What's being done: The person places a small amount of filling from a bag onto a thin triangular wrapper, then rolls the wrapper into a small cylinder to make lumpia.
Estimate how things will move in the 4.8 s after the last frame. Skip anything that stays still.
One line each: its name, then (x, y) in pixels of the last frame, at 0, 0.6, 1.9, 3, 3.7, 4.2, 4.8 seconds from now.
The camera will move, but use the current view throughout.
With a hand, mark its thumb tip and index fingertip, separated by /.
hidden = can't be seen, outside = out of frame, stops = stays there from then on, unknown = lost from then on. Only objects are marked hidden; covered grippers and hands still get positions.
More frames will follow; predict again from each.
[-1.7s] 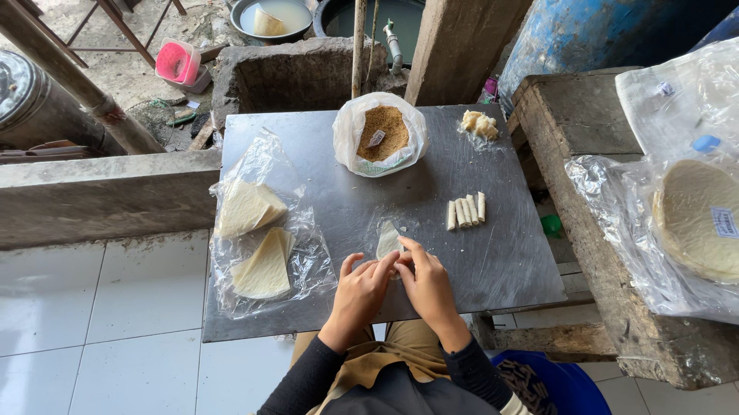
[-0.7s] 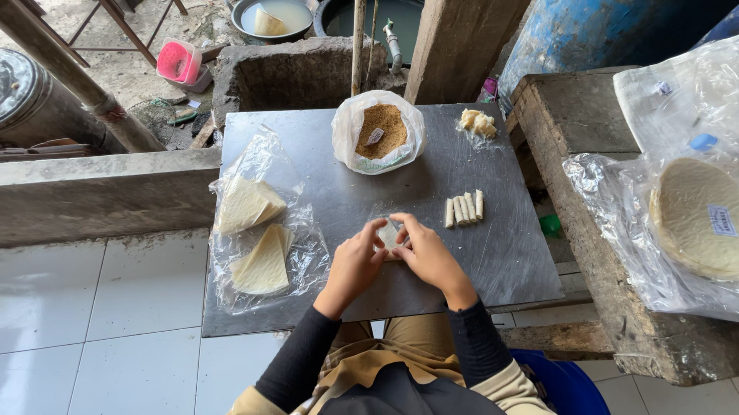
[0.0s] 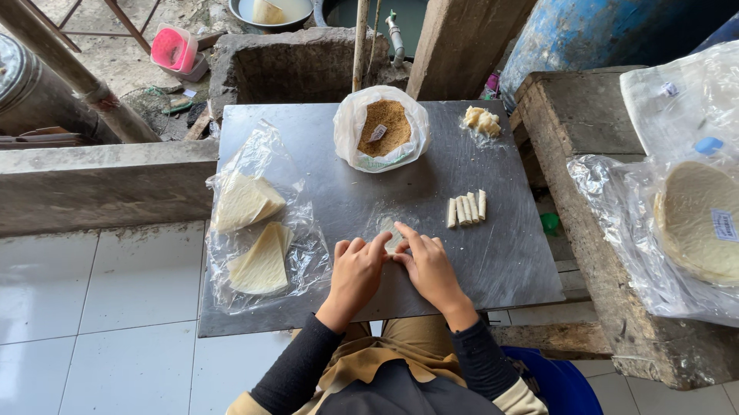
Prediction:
thin triangular lumpia wrapper: (389, 240) (388, 239) (389, 233) (383, 235) (481, 208) (477, 204) (477, 204)
left hand: (386, 252)/(387, 234) (386, 253)/(385, 231) (380, 240)/(379, 224) (350, 223)/(324, 194) (279, 291)/(265, 259) (278, 292)/(266, 261) (251, 253)/(240, 238)
right hand: (396, 254)/(397, 222) (398, 256)/(394, 221) (392, 244)/(387, 219) (380, 241)/(380, 214) (479, 197)/(497, 187) (502, 173)/(501, 150) (505, 159)/(492, 140)

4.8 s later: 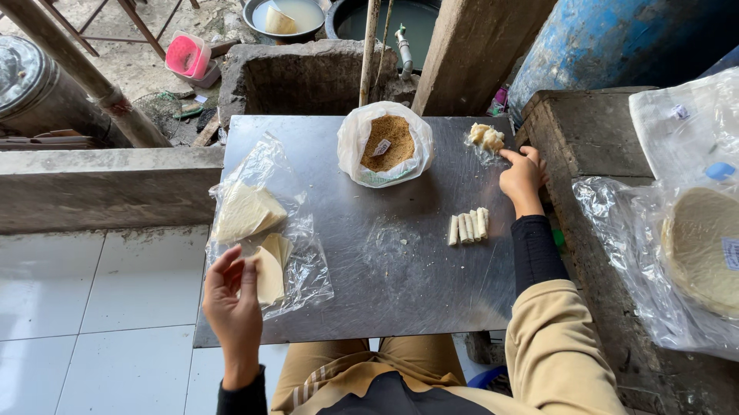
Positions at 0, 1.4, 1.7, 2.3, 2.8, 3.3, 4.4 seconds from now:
thin triangular lumpia wrapper: (264, 277) (394, 272) stops
small white scoop: (381, 148) (381, 148) (381, 148) (381, 148) (382, 151) (376, 162) (409, 158)
left hand: (252, 265)/(242, 250) (383, 290)/(372, 265) stops
right hand: (512, 175)/(499, 155) (418, 243)/(395, 234) (414, 258)/(391, 238) (410, 231)/(406, 227) (386, 139)/(391, 116) (386, 156)/(381, 132) (419, 155)/(428, 126)

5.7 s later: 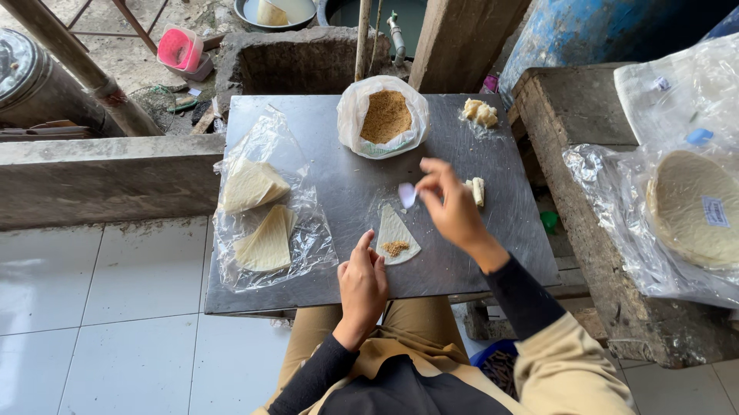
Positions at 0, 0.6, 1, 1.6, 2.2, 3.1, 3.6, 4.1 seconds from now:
small white scoop: (406, 195) (377, 115) stops
left hand: (380, 260)/(370, 233) (387, 263)/(366, 235) (383, 264)/(375, 235) (396, 254)/(395, 233) (395, 260)/(400, 235) (391, 235)/(381, 205) (390, 239)/(390, 222) (388, 240)/(388, 220)
right hand: (423, 191)/(425, 164) (393, 133)/(404, 106) (419, 253)/(424, 226) (416, 248)/(420, 221) (407, 247)/(414, 219) (398, 236)/(395, 200) (400, 238)/(400, 210) (403, 240)/(399, 209)

